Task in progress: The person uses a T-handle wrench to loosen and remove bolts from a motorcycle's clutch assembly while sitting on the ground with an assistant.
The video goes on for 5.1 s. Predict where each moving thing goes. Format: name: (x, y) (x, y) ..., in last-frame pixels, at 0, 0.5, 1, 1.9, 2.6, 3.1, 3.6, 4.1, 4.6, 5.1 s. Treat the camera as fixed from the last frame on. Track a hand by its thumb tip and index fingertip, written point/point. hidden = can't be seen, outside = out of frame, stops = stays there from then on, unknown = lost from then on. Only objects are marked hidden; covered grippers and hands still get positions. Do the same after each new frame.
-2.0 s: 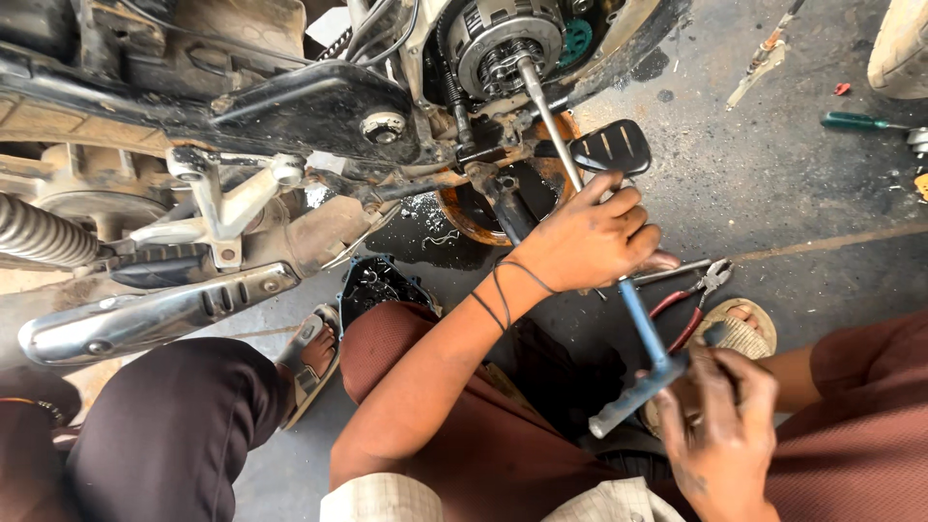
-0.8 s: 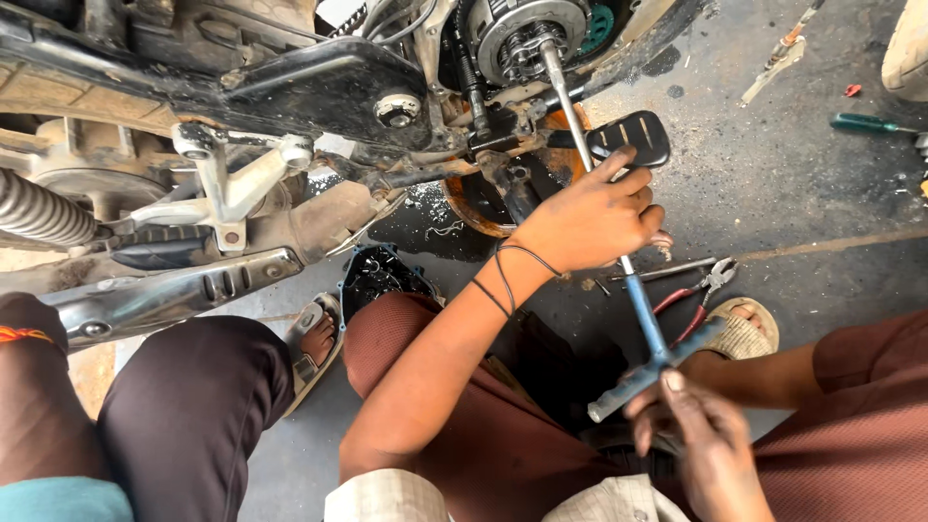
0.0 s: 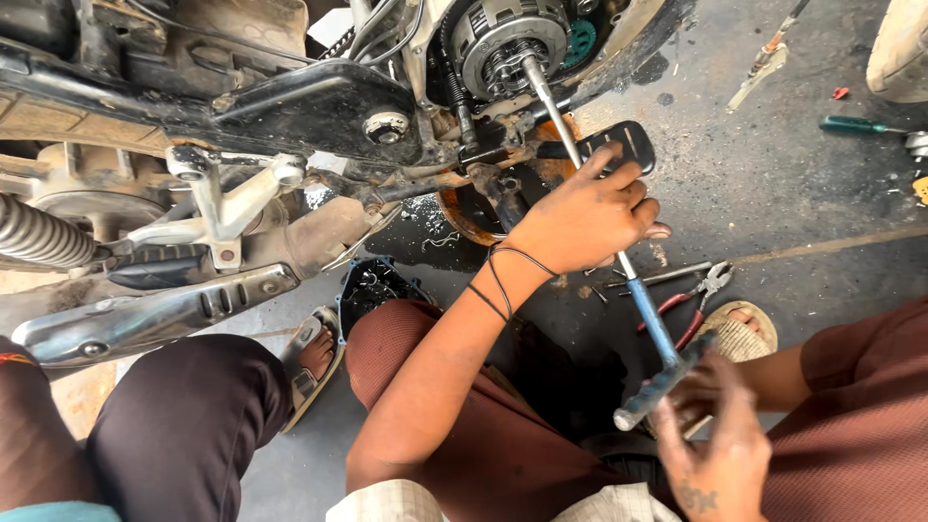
left hand: (660, 236)/(630, 213) (658, 226)/(625, 203) (653, 211)/(616, 193) (644, 212)/(617, 195) (657, 311)/(628, 295) (672, 300)/(633, 286) (678, 295)/(635, 280) (675, 286)/(638, 269) (669, 272)/(631, 259) (672, 268)/(636, 254)
right hand: (671, 389)/(699, 365) (683, 399)/(719, 357) (716, 373)/(674, 408) (658, 399)/(709, 359) (671, 375)/(728, 336) (681, 346)/(620, 384) (644, 374)/(678, 370) (724, 378)/(735, 367) (680, 373)/(615, 420) (641, 386)/(666, 377)

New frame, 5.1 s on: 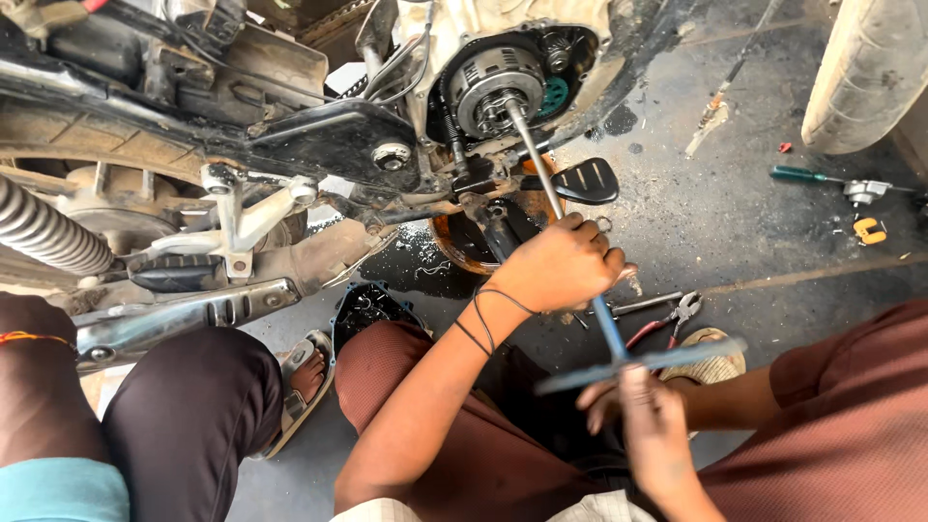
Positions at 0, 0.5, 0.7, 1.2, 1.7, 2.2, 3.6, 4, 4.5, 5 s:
left hand: (622, 275)/(593, 263) (627, 271)/(593, 259) (632, 274)/(595, 264) (628, 274)/(595, 258) (622, 263)/(589, 249) (617, 258)/(592, 241) (602, 230)/(619, 210) (600, 228)/(617, 208) (595, 225)/(612, 207) (593, 224)/(607, 206)
right hand: (599, 376)/(623, 372) (633, 378)/(690, 360) (623, 383)/(666, 360) (640, 374)/(633, 372) (615, 377)/(583, 383) (656, 390)/(723, 356) (612, 390)/(662, 375) (690, 370)/(688, 368) (628, 383)/(659, 362) (641, 380)/(624, 368)

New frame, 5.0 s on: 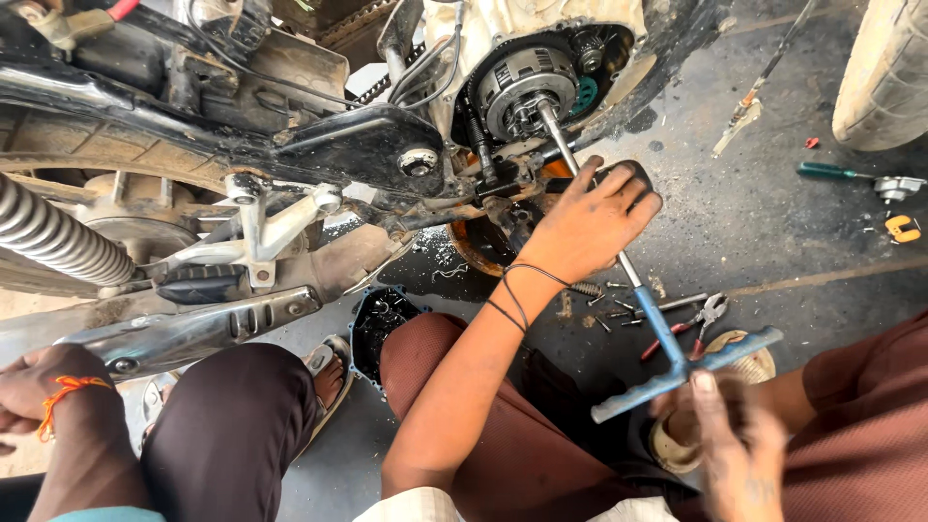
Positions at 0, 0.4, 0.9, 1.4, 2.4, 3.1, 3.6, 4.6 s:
blue T-handle socket wrench: (621, 252) (615, 243) (610, 256) (604, 271) (604, 278) (606, 273) (612, 263) (606, 268)
left hand: (628, 220)/(643, 202) (630, 217)/(645, 200) (613, 230)/(625, 212) (619, 246)/(607, 234) (605, 246)/(605, 234) (607, 241)/(602, 232) (605, 263)/(614, 250) (645, 289)/(626, 274)
right hand: (683, 384)/(660, 370) (613, 357)/(661, 321) (663, 341)/(628, 353) (633, 353)/(639, 339) (625, 350)/(620, 341) (644, 359)/(647, 330) (621, 346)/(634, 334) (701, 351)/(635, 365)

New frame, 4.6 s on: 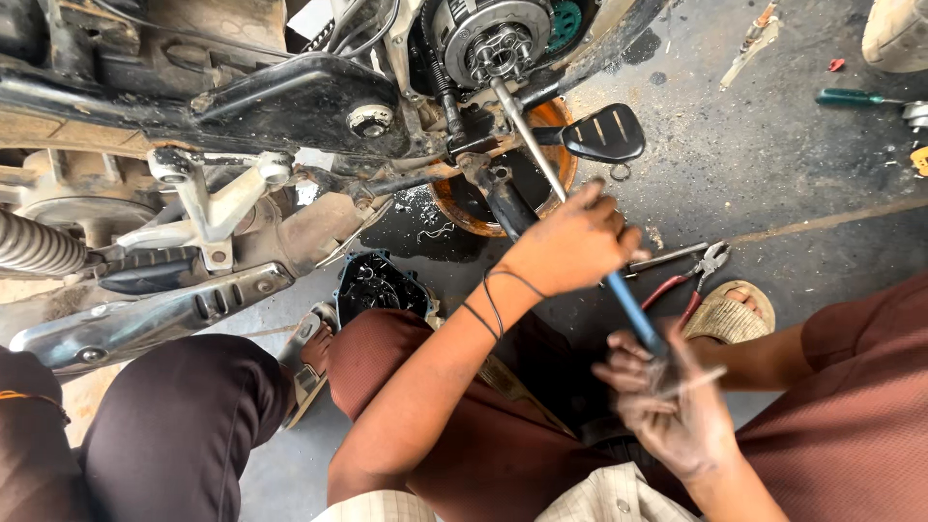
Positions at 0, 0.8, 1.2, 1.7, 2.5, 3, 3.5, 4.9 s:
left hand: (632, 258)/(610, 242) (637, 237)/(607, 220) (629, 237)/(605, 218) (626, 233)/(598, 211) (619, 221)/(600, 195) (611, 217)/(593, 193) (625, 297)/(617, 285) (621, 280)/(615, 268)
right hand: (692, 329)/(619, 343) (671, 353)/(625, 365) (652, 369)/(652, 365) (676, 360)/(682, 352) (650, 367)/(662, 358) (648, 334)/(623, 362) (661, 326)/(637, 366) (679, 342)/(623, 391)

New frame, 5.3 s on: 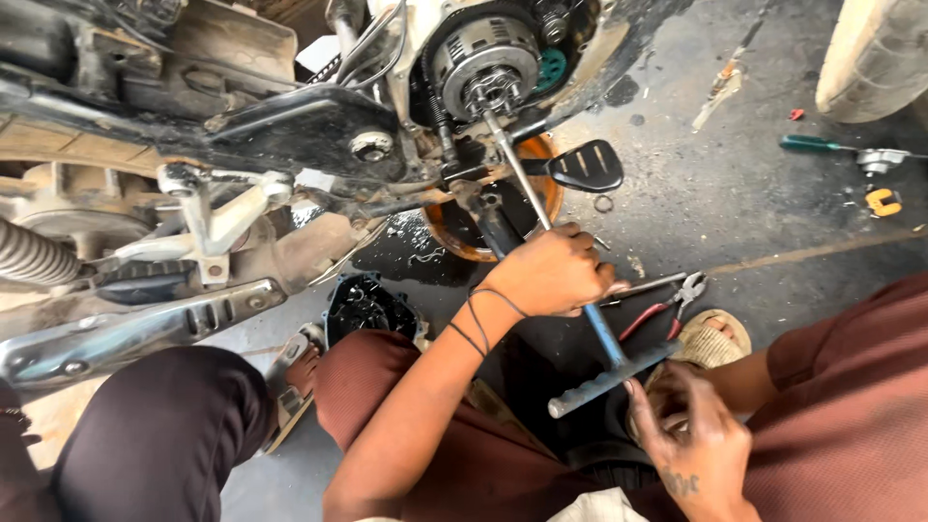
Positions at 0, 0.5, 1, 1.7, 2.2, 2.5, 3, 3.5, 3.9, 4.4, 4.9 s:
blue T-handle socket wrench: (564, 257) (571, 260) (562, 253) (559, 251) (553, 251) (557, 254) (556, 254) (560, 254) (567, 244) (570, 243) (583, 237)
left hand: (607, 297)/(579, 283) (614, 281)/(577, 265) (605, 272)/(564, 259) (586, 272)/(563, 254) (599, 262)/(563, 248) (596, 261)/(558, 245) (596, 259)/(565, 239) (602, 256)/(570, 236) (615, 255)/(581, 230) (614, 236)/(573, 222) (643, 285)/(612, 262)
right hand: (638, 387)/(666, 367) (669, 364)/(606, 391) (605, 395)/(665, 348) (634, 381)/(685, 344) (581, 387)/(573, 379) (618, 376)/(593, 395) (605, 371)/(596, 384) (633, 343)/(593, 349) (608, 378)/(609, 343) (610, 357)/(619, 326) (593, 344)/(606, 307)

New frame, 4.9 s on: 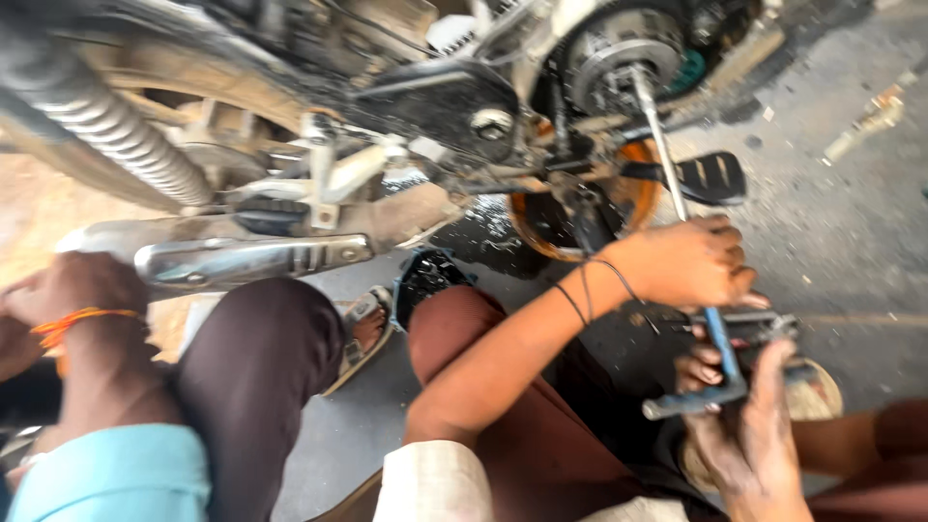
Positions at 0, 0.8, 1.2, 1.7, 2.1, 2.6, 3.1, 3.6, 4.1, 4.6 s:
left hand: (749, 305)/(718, 275) (743, 291)/(697, 262) (746, 281)/(699, 258) (747, 279)/(697, 250) (742, 262)/(696, 238) (741, 259)/(695, 236) (741, 326)/(711, 297) (755, 316)/(703, 289) (764, 296)/(712, 274) (744, 291)/(704, 272)
right hand: (685, 353)/(704, 319) (757, 388)/(696, 382) (718, 375)/(694, 387) (744, 400)/(761, 374) (676, 392)/(687, 359) (714, 379)/(794, 366) (759, 359)/(678, 373) (692, 399)/(751, 377) (727, 391)/(690, 368) (705, 360)/(708, 310)

